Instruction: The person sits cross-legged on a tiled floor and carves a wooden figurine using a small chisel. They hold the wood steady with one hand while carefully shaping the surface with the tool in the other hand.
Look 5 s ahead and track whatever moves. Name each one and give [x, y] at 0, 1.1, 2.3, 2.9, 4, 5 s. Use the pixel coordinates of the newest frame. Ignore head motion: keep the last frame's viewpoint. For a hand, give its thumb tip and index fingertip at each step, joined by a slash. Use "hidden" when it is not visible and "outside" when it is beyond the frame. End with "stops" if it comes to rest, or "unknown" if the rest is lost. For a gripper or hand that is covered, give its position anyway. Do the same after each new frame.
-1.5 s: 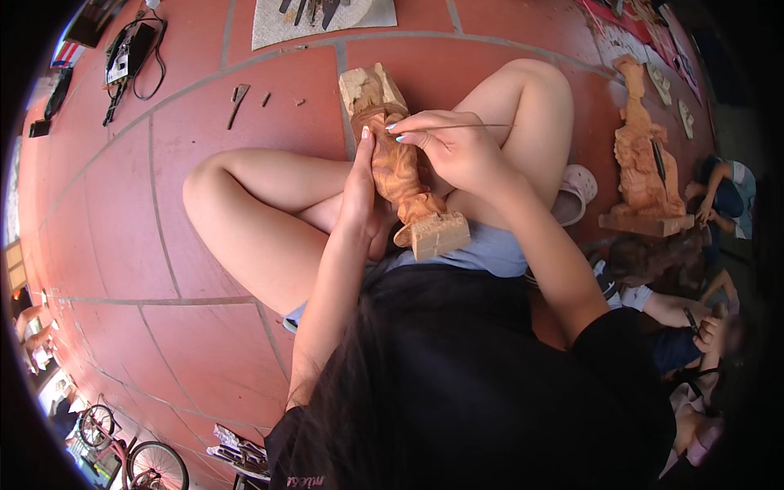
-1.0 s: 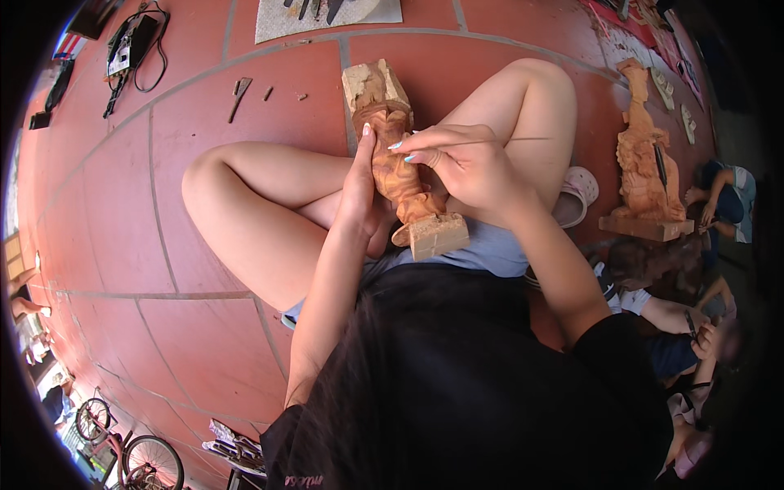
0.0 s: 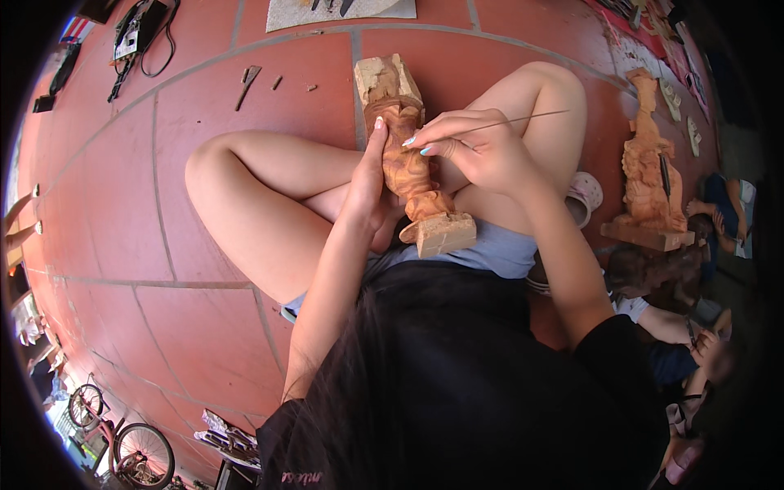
small carved wooden figurine with block ends: [407, 159] [412, 150] [420, 147] stops
long flat dark metal chisel: [484, 127] [466, 106] [473, 120] [475, 110] [527, 54] [523, 54]
left hand: [378, 122]/[422, 136] [384, 116]/[426, 137] [410, 120]/[432, 131] [406, 125]/[435, 143] [383, 125]/[432, 134] [385, 126]/[431, 132]
right hand: [429, 141]/[417, 139] [422, 129]/[413, 124] [442, 143]/[432, 137] [443, 136]/[434, 133] [512, 51]/[496, 47] [507, 51]/[493, 47]

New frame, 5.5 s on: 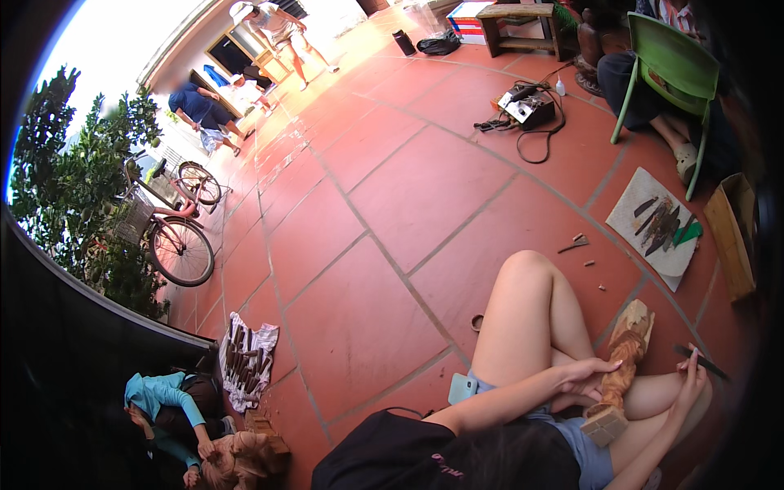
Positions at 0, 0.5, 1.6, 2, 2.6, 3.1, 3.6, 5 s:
long flat dark metal chisel: [702, 361] [703, 366] [644, 403] [611, 431] [613, 432] [614, 434] [619, 434] [625, 427]
left hand: [619, 361]/[627, 379] [617, 355]/[608, 356] [613, 347]/[610, 360] [614, 345]/[608, 360] [613, 345]/[608, 360] [613, 345]/[606, 362] [613, 345]/[607, 362] [620, 350]/[610, 362]
right hand: [697, 353]/[693, 346] [694, 353]/[689, 346] [633, 376]/[637, 370] [614, 400]/[619, 392] [617, 400]/[621, 392] [617, 402]/[617, 396] [622, 401]/[617, 398] [624, 401]/[619, 398]

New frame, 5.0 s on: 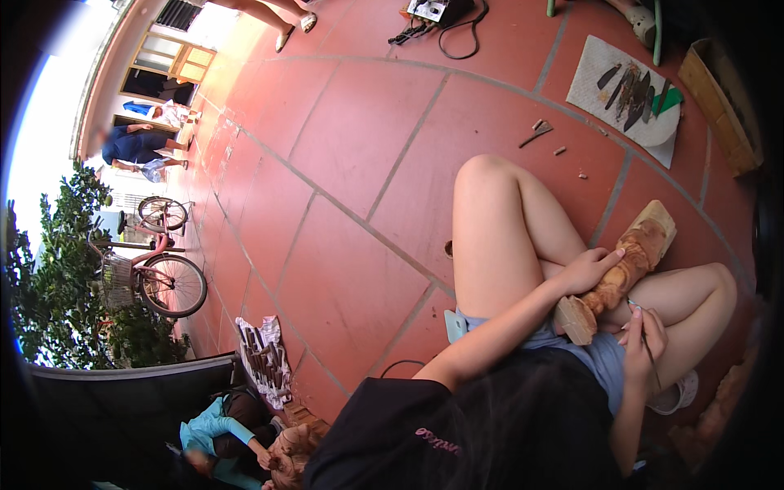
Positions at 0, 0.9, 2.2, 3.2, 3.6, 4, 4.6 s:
long flat dark metal chisel: [646, 344] [625, 358] [622, 365] [613, 371] [619, 370] [615, 372] [636, 366]
left hand: [621, 249]/[613, 261] [623, 256]/[607, 269] [631, 263]/[597, 268] [634, 267]/[595, 268] [634, 270]/[597, 266] [636, 271]/[599, 266] [640, 267]/[607, 261]
right hand: [638, 313]/[631, 309] [622, 318]/[623, 310] [619, 318]/[625, 310] [612, 329]/[620, 319] [615, 324]/[625, 313] [615, 331]/[620, 319] [635, 325]/[634, 315]

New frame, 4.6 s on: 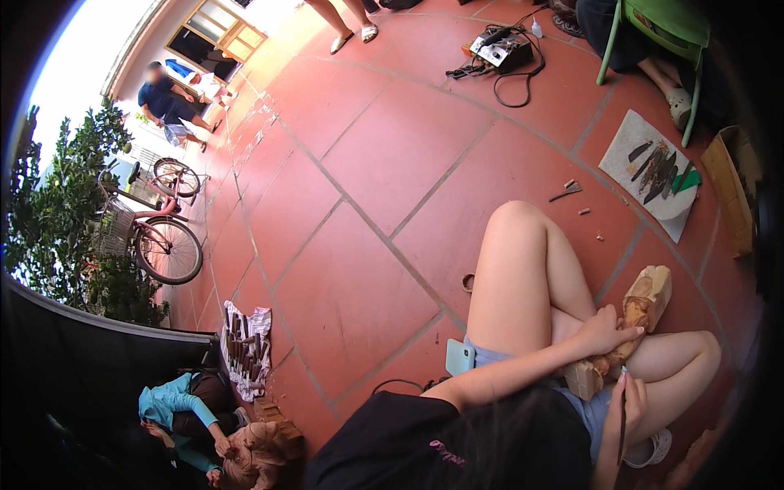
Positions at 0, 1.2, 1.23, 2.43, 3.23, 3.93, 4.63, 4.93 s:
small carved wooden figurine with block ends: [625, 334] [615, 327] [616, 327] [618, 321] [615, 309] stops
long flat dark metal chisel: [622, 416] [657, 362] [658, 363] [661, 369] [684, 343] [651, 333] [636, 347] [634, 357]
left hand: [639, 329]/[609, 321] [622, 346]/[609, 320] [622, 346]/[609, 320] [621, 339]/[615, 298] [625, 318]/[624, 308] [609, 274]/[620, 295] stops
right hand: [627, 379]/[627, 371] [658, 349]/[653, 342] [657, 349]/[652, 342] [660, 336]/[655, 332] [677, 317]/[673, 316] [640, 314]/[645, 307] [636, 314]/[644, 304] [629, 320]/[636, 312]

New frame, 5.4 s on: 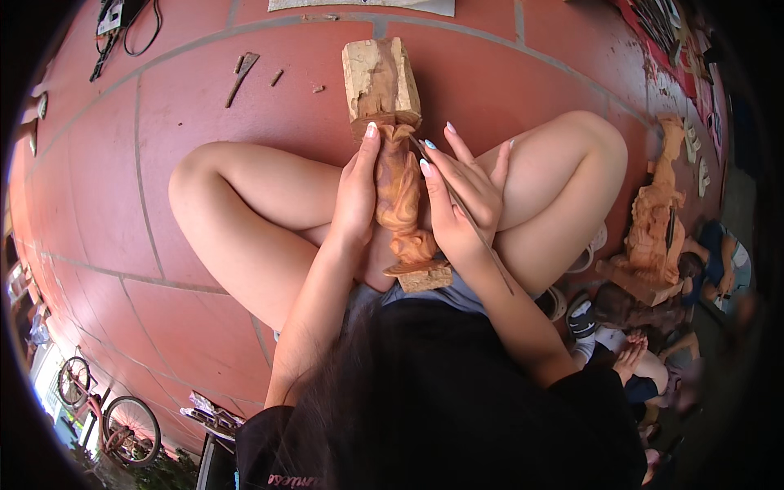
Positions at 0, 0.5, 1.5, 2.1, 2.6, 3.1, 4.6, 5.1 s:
long flat dark metal chisel: [463, 213] [455, 221] [458, 231] [447, 235] [456, 226] [473, 221] [478, 242] [487, 229]
right hand: [429, 167]/[427, 154] [425, 172]/[420, 156] [419, 179]/[425, 162] [415, 177]/[420, 158] [418, 175]/[421, 156] [418, 184]/[418, 165] [424, 206]/[419, 188] [418, 201]/[418, 187]

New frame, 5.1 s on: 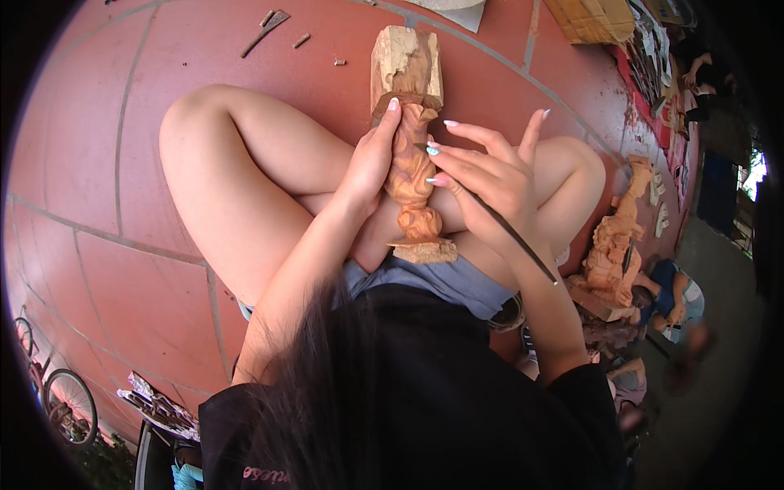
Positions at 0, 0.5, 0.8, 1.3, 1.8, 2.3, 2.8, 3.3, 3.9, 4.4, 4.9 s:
small carved wooden figurine with block ends: [410, 149] [407, 145] [412, 147] [419, 149] [424, 149] [426, 151] [422, 149] [424, 150] stops
long flat dark metal chisel: [495, 213] [485, 180] [471, 201] [507, 197] [597, 123] [592, 89] [544, 89] [512, 82] [492, 79] [501, 78] [547, 78]
left hand: [389, 102]/[425, 121] [396, 104]/[424, 113] [401, 113]/[424, 120] [431, 135]/[419, 122] [434, 121]/[406, 123] [443, 118]/[424, 131] [422, 100]/[446, 131] [416, 94]/[446, 129] [418, 94]/[449, 129] [417, 94]/[448, 129] [433, 107]/[447, 128]
right hand: [433, 179]/[438, 165] [435, 134]/[436, 119] [435, 157]/[437, 142] [458, 173]/[461, 161] [552, 104]/[566, 82] [589, 99]/[567, 72] [531, 75]/[512, 84] [469, 98]/[469, 95] [465, 88]/[464, 94] [467, 88]/[467, 91] [493, 86]/[488, 71]

